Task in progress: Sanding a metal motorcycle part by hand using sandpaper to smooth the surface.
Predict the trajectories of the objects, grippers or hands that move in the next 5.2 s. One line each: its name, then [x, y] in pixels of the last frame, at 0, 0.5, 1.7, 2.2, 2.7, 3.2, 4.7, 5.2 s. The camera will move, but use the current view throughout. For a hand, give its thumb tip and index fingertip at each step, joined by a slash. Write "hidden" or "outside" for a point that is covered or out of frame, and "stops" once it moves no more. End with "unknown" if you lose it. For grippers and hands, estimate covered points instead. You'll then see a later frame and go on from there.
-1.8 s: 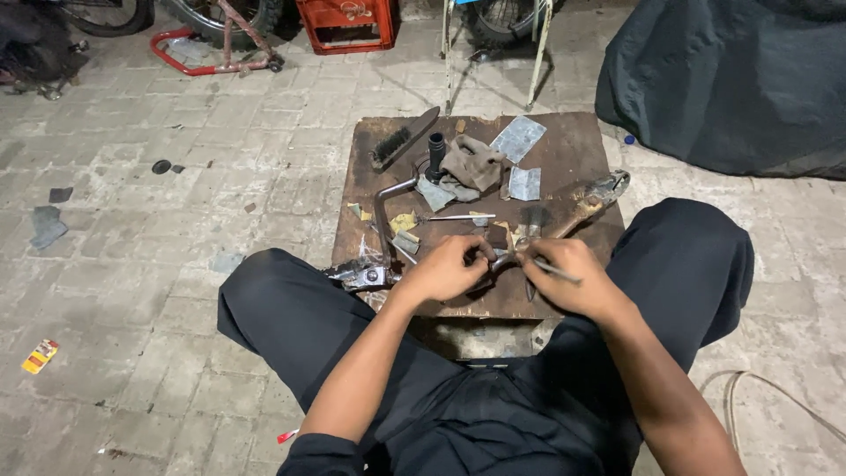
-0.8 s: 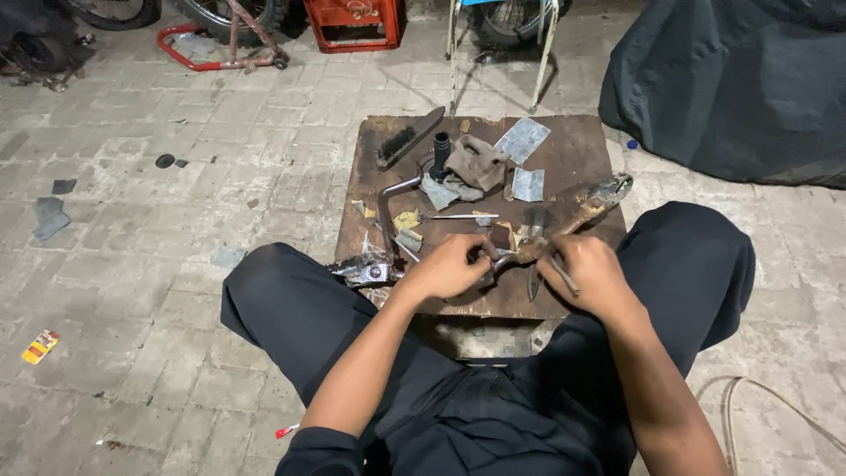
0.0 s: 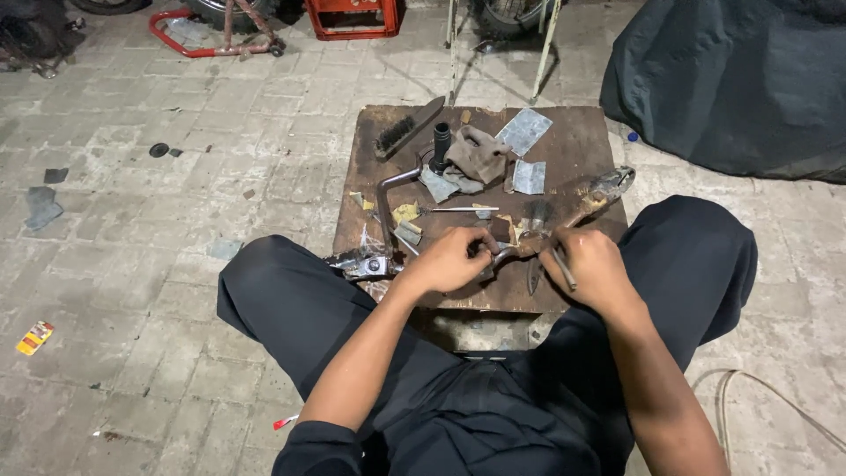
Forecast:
thin metal rod tool: [563, 268] [582, 257] [560, 269] [589, 253] [579, 256] [574, 259] [582, 259] [584, 258]
right hand: [550, 248]/[557, 253] [567, 240]/[571, 247] [530, 268]/[537, 268] [561, 231]/[575, 257] [550, 236]/[555, 252] [542, 241]/[547, 254] [547, 234]/[560, 263] [547, 235]/[560, 263]

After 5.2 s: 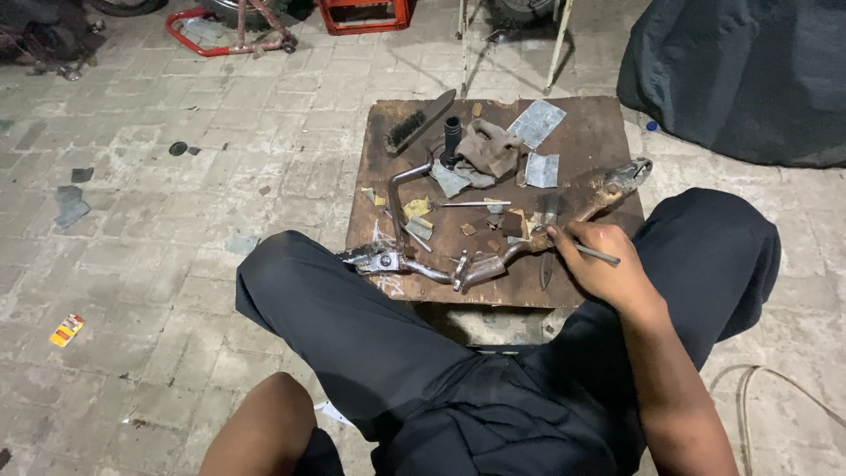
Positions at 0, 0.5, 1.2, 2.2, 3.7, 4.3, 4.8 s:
thin metal rod tool: [595, 254] [595, 253] [609, 225] [582, 249] [592, 252] stops
right hand: [557, 231]/[571, 259] [558, 232]/[566, 249] [589, 221]/[601, 233] [559, 226]/[571, 244] [559, 224]/[571, 258] [554, 234]/[569, 260] [556, 234]/[566, 256]

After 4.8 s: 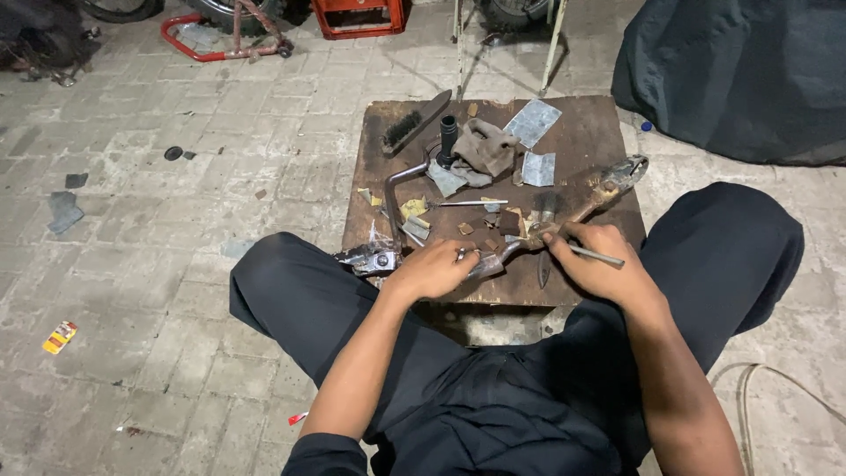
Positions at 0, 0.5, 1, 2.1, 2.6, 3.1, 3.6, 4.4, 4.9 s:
thin metal rod tool: [595, 255] [604, 247] [591, 253] [587, 253] [570, 265] [574, 259] [565, 272] [582, 257] [595, 244]
right hand: [554, 234]/[564, 256] [575, 231]/[576, 238] [569, 226]/[583, 250] [571, 228]/[573, 247] [544, 241]/[552, 254] [557, 239]/[564, 247] [539, 251]/[550, 264] [550, 244]/[554, 253] [568, 234]/[569, 241]

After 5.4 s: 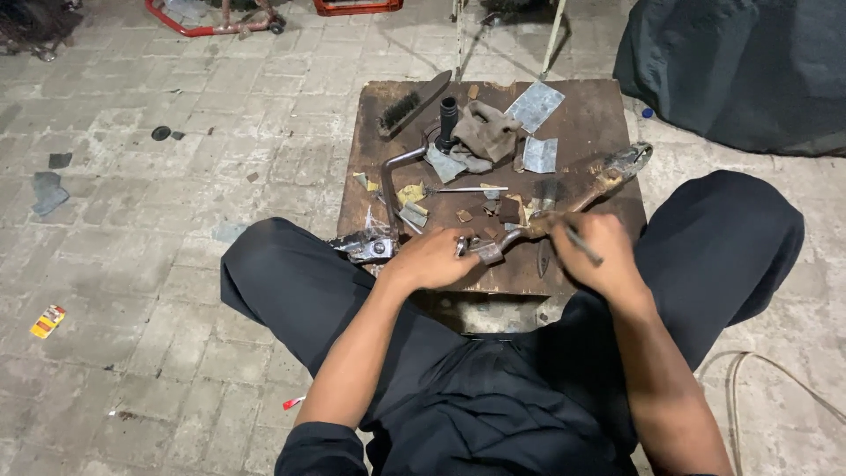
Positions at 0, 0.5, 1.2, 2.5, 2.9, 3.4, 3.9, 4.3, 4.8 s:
thin metal rod tool: [582, 245] [582, 246] [593, 237] [566, 262] [560, 266] [529, 285] [549, 271] [554, 274] [550, 279]
right hand: [558, 229]/[558, 236] [554, 227]/[556, 249] [572, 218]/[571, 233] [538, 239]/[549, 257] [530, 248]/[536, 261] [501, 263]/[505, 269] [516, 247]/[527, 260] [516, 254]/[526, 264] [515, 258]/[523, 272]

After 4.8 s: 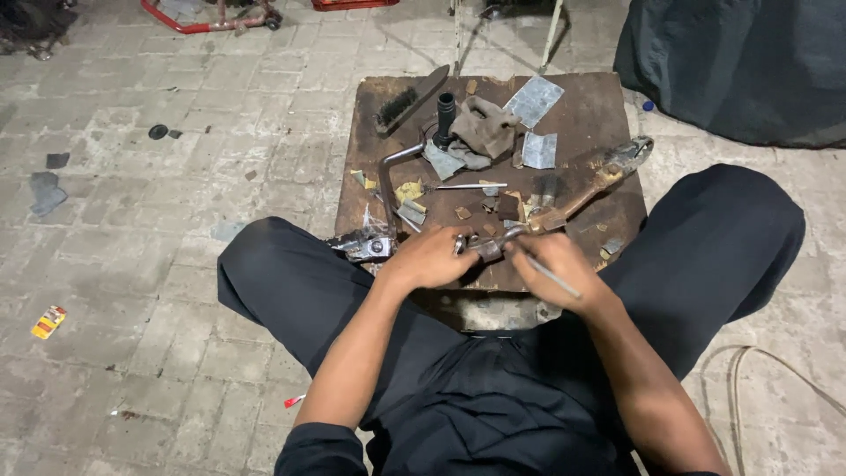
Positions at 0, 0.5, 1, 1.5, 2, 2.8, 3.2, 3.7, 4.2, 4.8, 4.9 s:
thin metal rod tool: [551, 275] [552, 272] [570, 259] [559, 270] [557, 272] [578, 255] [577, 249] [576, 253] [593, 244] [592, 256] [597, 247]
right hand: [516, 254]/[524, 269] [520, 252]/[531, 269] [542, 236]/[546, 263] [524, 245]/[535, 260] [525, 244]/[528, 257] [554, 227]/[556, 246] [556, 226]/[555, 241] [552, 227]/[551, 241] [566, 228]/[564, 238] [546, 231]/[552, 251] [558, 224]/[560, 243]

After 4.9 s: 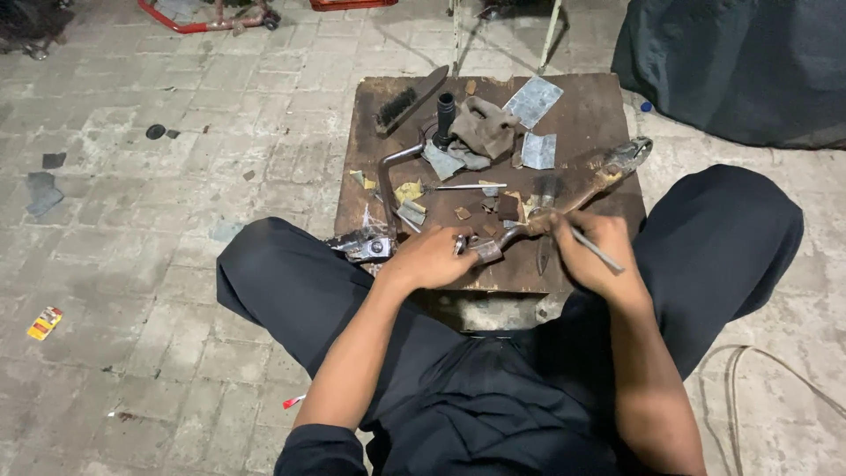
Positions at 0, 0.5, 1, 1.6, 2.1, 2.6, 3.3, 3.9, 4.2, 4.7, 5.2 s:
thin metal rod tool: [595, 249] [579, 258] [578, 261] [579, 263] [590, 258] [587, 252] [580, 257] stops
right hand: [556, 226]/[558, 245] [555, 229]/[555, 256] [546, 235]/[556, 264] [541, 241]/[552, 270] [547, 235]/[555, 260] [560, 224]/[570, 258] [551, 229]/[554, 253] [549, 235]/[557, 257] [552, 233]/[558, 260] stops

